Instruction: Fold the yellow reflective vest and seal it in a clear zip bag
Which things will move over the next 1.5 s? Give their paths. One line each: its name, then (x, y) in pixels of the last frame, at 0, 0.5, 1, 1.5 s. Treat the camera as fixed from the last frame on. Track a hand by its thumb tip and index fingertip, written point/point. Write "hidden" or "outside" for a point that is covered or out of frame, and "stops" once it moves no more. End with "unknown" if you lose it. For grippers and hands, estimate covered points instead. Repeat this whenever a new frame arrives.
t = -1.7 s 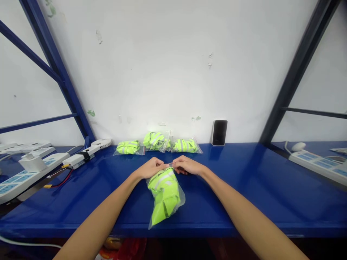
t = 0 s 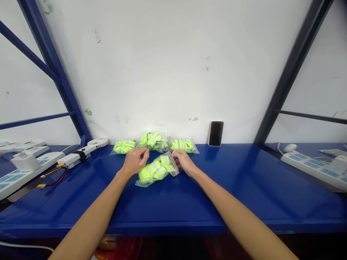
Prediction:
yellow reflective vest in clear zip bag: (157, 170) (152, 167) (150, 164) (147, 164)
left hand: (149, 152)/(149, 158) (144, 148)/(144, 154) (161, 161)/(159, 163) (161, 163)/(160, 164)
right hand: (172, 156)/(174, 158) (168, 158)/(167, 161) (165, 161)/(164, 161) (162, 161)/(164, 162)

